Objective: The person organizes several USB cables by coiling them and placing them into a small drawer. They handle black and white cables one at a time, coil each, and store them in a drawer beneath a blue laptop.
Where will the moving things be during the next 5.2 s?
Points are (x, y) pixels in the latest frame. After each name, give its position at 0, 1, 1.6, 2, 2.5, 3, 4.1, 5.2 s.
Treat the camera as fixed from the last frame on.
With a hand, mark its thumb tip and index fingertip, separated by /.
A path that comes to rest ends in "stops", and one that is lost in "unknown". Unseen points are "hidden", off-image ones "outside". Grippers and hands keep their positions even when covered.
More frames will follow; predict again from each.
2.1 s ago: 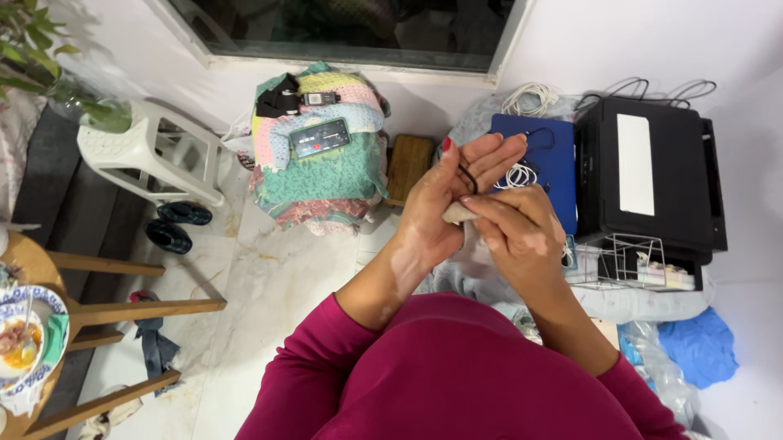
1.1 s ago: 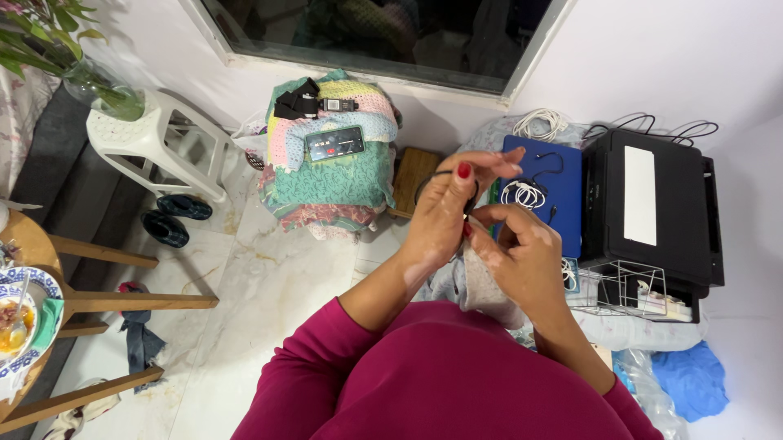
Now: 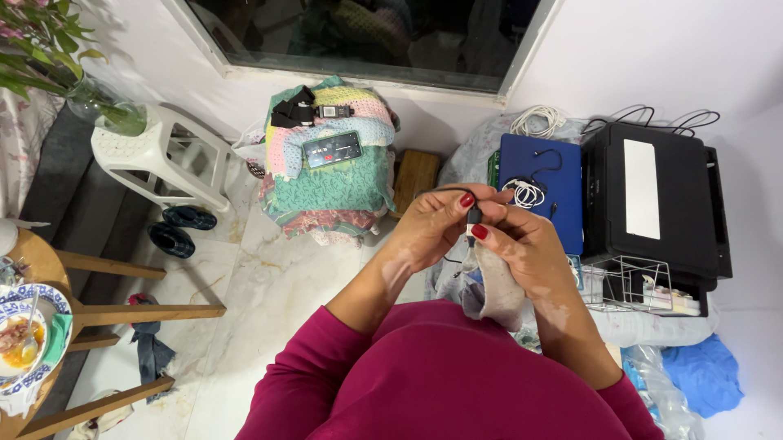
black USB cable: (471, 210) (455, 184) (508, 202) (496, 203) (482, 207) (462, 216) (457, 212) (474, 203)
beige and blue cloth: (495, 284) (569, 266) (623, 279) (615, 256) (633, 284) stops
left hand: (462, 199)/(488, 191) (471, 189)/(484, 184) (532, 214)/(540, 220) (518, 212)/(528, 213) (514, 220)/(530, 222) (467, 213)/(471, 241) (442, 183)/(441, 178) (449, 204)/(455, 199)
right hand: (482, 231)/(477, 216) (606, 207)/(607, 200) (675, 230)/(680, 224) (630, 215)/(641, 198) (576, 208)/(565, 200) (477, 238)/(464, 230) (474, 231)/(447, 216) (482, 222)/(473, 198)

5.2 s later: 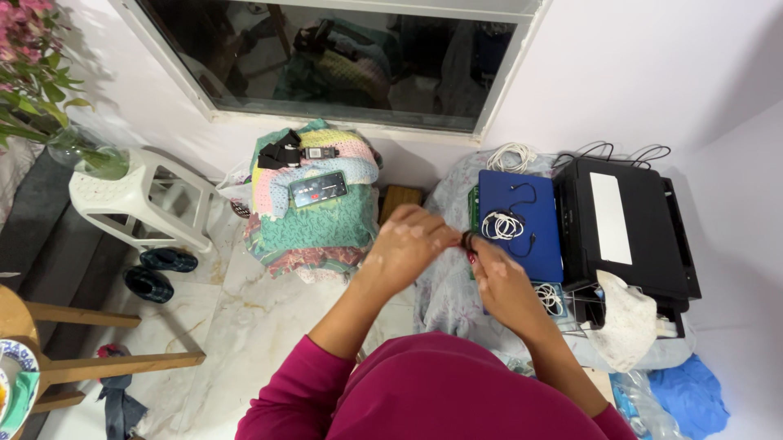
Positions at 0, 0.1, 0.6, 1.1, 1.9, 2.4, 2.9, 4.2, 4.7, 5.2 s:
black USB cable: (469, 242) (459, 255) (474, 234) (474, 242) (485, 264) (511, 284) (528, 288) (503, 276) (502, 279) (507, 269)
left hand: (445, 244)/(451, 239) (447, 243)/(447, 237) (451, 236)/(471, 233) (451, 234)/(469, 236) (460, 275)/(465, 273) (492, 294)/(502, 300) (509, 295)/(506, 298) (488, 283)/(486, 284) (481, 301)/(488, 291) (489, 276)/(491, 276)
right hand: (477, 260)/(467, 237) (468, 267)/(455, 257) (498, 241)/(479, 233) (494, 240)/(479, 234) (494, 270)/(493, 250) (506, 302)/(511, 276) (525, 300)/(530, 283) (499, 291)/(501, 284) (507, 310)/(497, 298) (513, 271)/(506, 259)

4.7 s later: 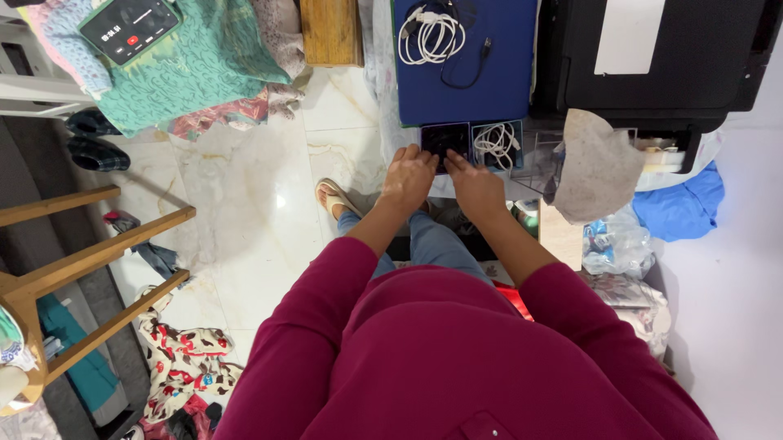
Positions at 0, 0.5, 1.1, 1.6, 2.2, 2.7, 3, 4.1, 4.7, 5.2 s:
beige and blue cloth: (595, 167) (595, 167) (595, 167) (595, 167) (597, 168) (738, 202) (522, 219) (296, 267) (293, 317) (184, 380)
black USB cable: (458, 37) (458, 37) (458, 37) (474, 31) (490, 132) (382, 209) (324, 260) (152, 351) (104, 435) (147, 426)
left hand: (426, 171)/(436, 153) (428, 143)/(434, 138) (424, 95)/(445, 71) outside (494, 146)/(523, 145) (395, 251)/(430, 220) (349, 308)/(366, 289) (42, 411)/(25, 360) (93, 389)/(31, 363) (146, 389)/(109, 364)
right hand: (461, 175)/(449, 159) (460, 133)/(450, 113) (475, 78)/(474, 66) (463, 107)/(455, 92) (572, 191)/(605, 159) outside (596, 218)/(592, 187) (230, 268)/(235, 248) (240, 360)/(227, 353) (133, 436)/outside

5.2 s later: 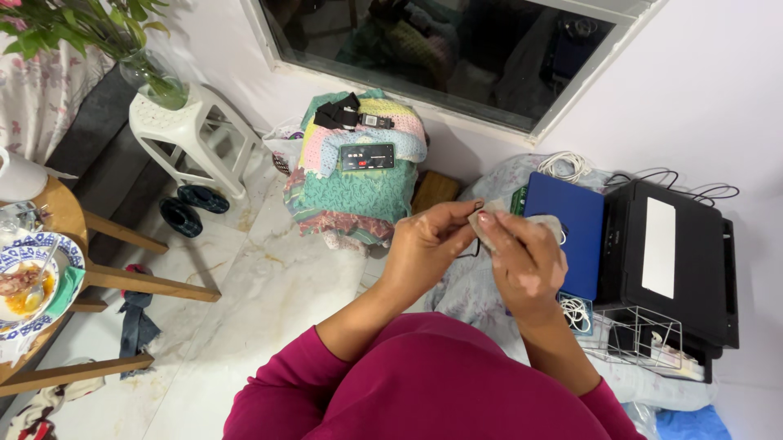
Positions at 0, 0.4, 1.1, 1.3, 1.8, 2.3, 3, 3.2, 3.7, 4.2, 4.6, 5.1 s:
beige and blue cloth: (508, 229) (504, 218) (491, 242) (496, 242) (497, 256) (491, 226) (481, 274) (482, 278) (473, 289) (481, 276) (474, 280) (482, 273)
black USB cable: (475, 244) (474, 246) (470, 249) (475, 245) (467, 223) (470, 250) (486, 206) (485, 206) (470, 203) (471, 187) (474, 193) (473, 236)
left hand: (471, 232)/(475, 206) (473, 233)/(478, 205) (474, 230)/(479, 205) (475, 231)/(480, 204) (466, 217)/(478, 190) (470, 219)/(486, 200) (480, 208)/(484, 193) (481, 209)/(482, 194) (459, 169)/(454, 148) (484, 214)/(499, 214) (465, 175)/(485, 172) (488, 199)/(501, 208)
right hand: (492, 232)/(482, 219) (496, 230)/(477, 220) (500, 239)/(487, 222) (504, 237)/(491, 219) (510, 239)/(504, 215) (498, 230)/(484, 210) (514, 220)/(487, 208) (509, 220)/(488, 222) (477, 248)/(471, 244) (486, 225)/(486, 221) (481, 230)/(480, 225) (485, 226)/(481, 224)

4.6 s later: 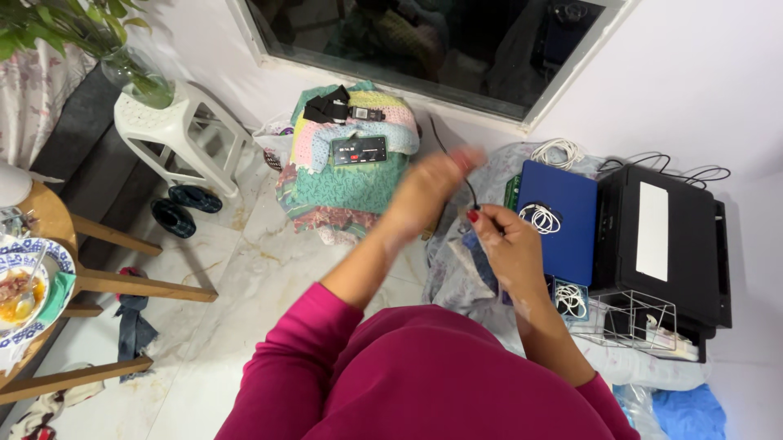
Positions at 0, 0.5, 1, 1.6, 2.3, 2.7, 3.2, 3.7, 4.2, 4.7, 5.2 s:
beige and blue cloth: (467, 269) (476, 262) (474, 252) (474, 231) (559, 268) (636, 335) (639, 307) (620, 292) (646, 307) (636, 290) (629, 303)
black USB cable: (465, 181) (465, 225) (464, 199) (454, 187) (459, 178) (509, 192) (594, 246) (595, 246) (582, 237) (543, 238) (530, 242)
left hand: (456, 163)/(475, 160) (479, 187)/(492, 195) (455, 169)/(485, 178) (445, 161)/(472, 163) (433, 159)/(456, 141) (517, 184)/(529, 167) (589, 229)/(604, 226) (595, 233)/(613, 227) (582, 223)/(603, 217) (542, 231)/(561, 228) (527, 230)/(545, 228)
right hand: (473, 218)/(472, 213) (477, 214)/(474, 212) (492, 211)/(488, 204) (477, 222)/(472, 208) (593, 238)/(594, 229) (673, 300)/(676, 300) (657, 275)/(674, 265) (635, 268)/(639, 257) (671, 276)/(671, 260) (690, 254)/(689, 233) (653, 252)/(703, 244)

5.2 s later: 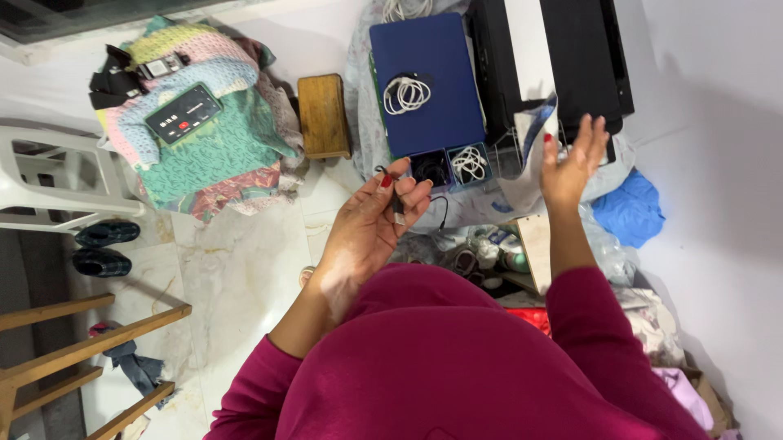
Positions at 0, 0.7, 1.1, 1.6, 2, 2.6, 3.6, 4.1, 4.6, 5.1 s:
black USB cable: (394, 189) (327, 199) (283, 215) (255, 232) (255, 246) (205, 241) (208, 231) (252, 220) (281, 208) (288, 208)
left hand: (384, 179)/(405, 165) (308, 205)/(345, 162) (264, 226)/(295, 186) (245, 259)/(257, 230) (244, 269)/(253, 240) (190, 263)/(200, 219) (217, 252)/(204, 223) (230, 226)/(216, 210) (267, 240)/(275, 215) (272, 233)/(277, 194)
right hand: (546, 123)/(595, 92) (364, 226)/(347, 209) (318, 258)/(315, 225) (302, 273)/(310, 238) (300, 281)/(312, 243) (263, 279)/(270, 239) (264, 270)/(268, 230) (269, 247)/(246, 218) (289, 220)/(244, 190) (288, 243)/(249, 219)

